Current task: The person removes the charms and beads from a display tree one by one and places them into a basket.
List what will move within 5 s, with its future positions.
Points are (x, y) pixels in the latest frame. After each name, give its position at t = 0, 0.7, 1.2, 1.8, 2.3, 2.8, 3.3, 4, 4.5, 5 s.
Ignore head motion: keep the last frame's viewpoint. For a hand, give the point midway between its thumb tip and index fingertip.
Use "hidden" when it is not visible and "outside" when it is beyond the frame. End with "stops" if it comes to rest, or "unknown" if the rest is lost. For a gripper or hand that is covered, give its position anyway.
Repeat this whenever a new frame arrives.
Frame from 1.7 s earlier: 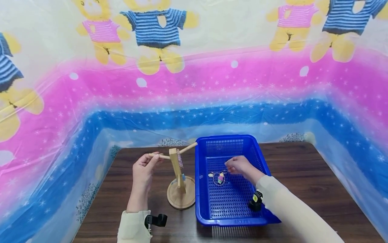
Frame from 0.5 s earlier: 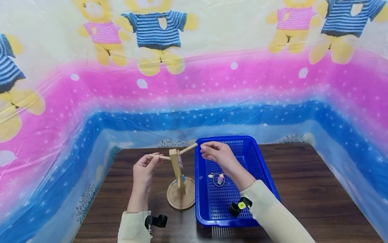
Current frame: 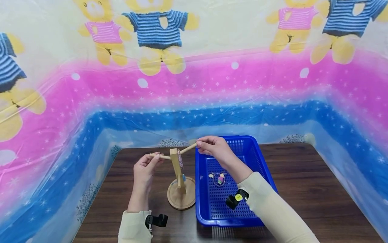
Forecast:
left hand: (157, 153) (157, 152) (158, 149) (158, 148) (163, 145) (168, 143) (168, 142) (153, 160) (160, 169) (159, 172)
right hand: (193, 141) (194, 144) (193, 148) (189, 155) (179, 166) (171, 171) stops

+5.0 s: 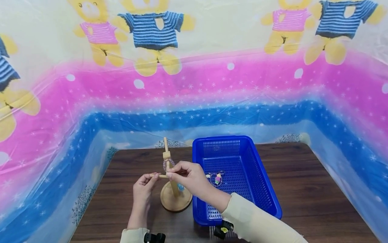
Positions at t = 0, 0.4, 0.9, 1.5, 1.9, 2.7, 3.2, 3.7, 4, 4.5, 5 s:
pink bead bracelet: (169, 165) (169, 165) (169, 165) (166, 168) (169, 167) (169, 168) (170, 173) (173, 177) (171, 178) (172, 181) (175, 180)
right hand: (166, 171) (166, 171) (170, 162) (169, 160) (169, 159) (168, 161) (168, 164) (168, 168) (168, 169) stops

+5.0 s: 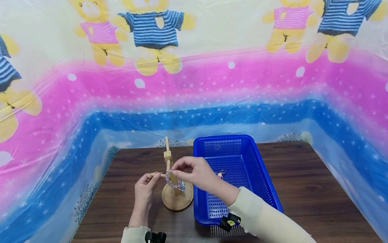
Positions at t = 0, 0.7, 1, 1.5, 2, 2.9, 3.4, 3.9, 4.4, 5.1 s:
pink bead bracelet: (173, 180) (188, 178) (198, 170) (208, 163) (207, 163) (206, 165) (212, 165) (217, 165) (219, 167) (220, 168)
right hand: (170, 170) (184, 168) (195, 160) (203, 155) (203, 156) (203, 157) (210, 158) (215, 160) (219, 162) (222, 165)

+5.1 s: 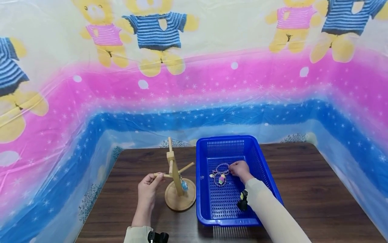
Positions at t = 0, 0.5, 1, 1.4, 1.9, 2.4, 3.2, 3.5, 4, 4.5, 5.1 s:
left hand: (160, 173) (160, 173) (160, 173) (160, 173) (160, 172) (160, 173) (160, 172) (160, 171) (159, 169) (162, 167) (165, 163)
right hand: (224, 166) (225, 166) (224, 167) (225, 167) (221, 160) (201, 156) (190, 161) (189, 163) (189, 168) (187, 173) (183, 179)

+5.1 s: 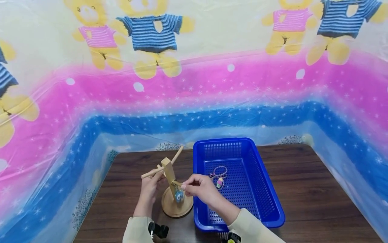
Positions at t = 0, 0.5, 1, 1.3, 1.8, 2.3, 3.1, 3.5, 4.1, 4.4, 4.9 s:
left hand: (162, 167) (163, 168) (165, 168) (164, 168) (165, 168) (158, 166) (148, 162) stops
right hand: (180, 184) (176, 187) (171, 189) (171, 190) (169, 190) (169, 190) (169, 190) (169, 190) (175, 180) (176, 180) (172, 182)

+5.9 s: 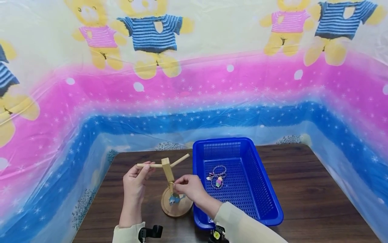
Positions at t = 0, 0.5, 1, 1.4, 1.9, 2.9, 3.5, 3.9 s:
blue charm keychain: (174, 196) (174, 199) (173, 202) (173, 203) (173, 205) (182, 193) (206, 175) (211, 169)
right hand: (171, 184) (171, 185) (171, 188) (172, 189) (171, 191) (181, 178) (204, 161) (210, 155)

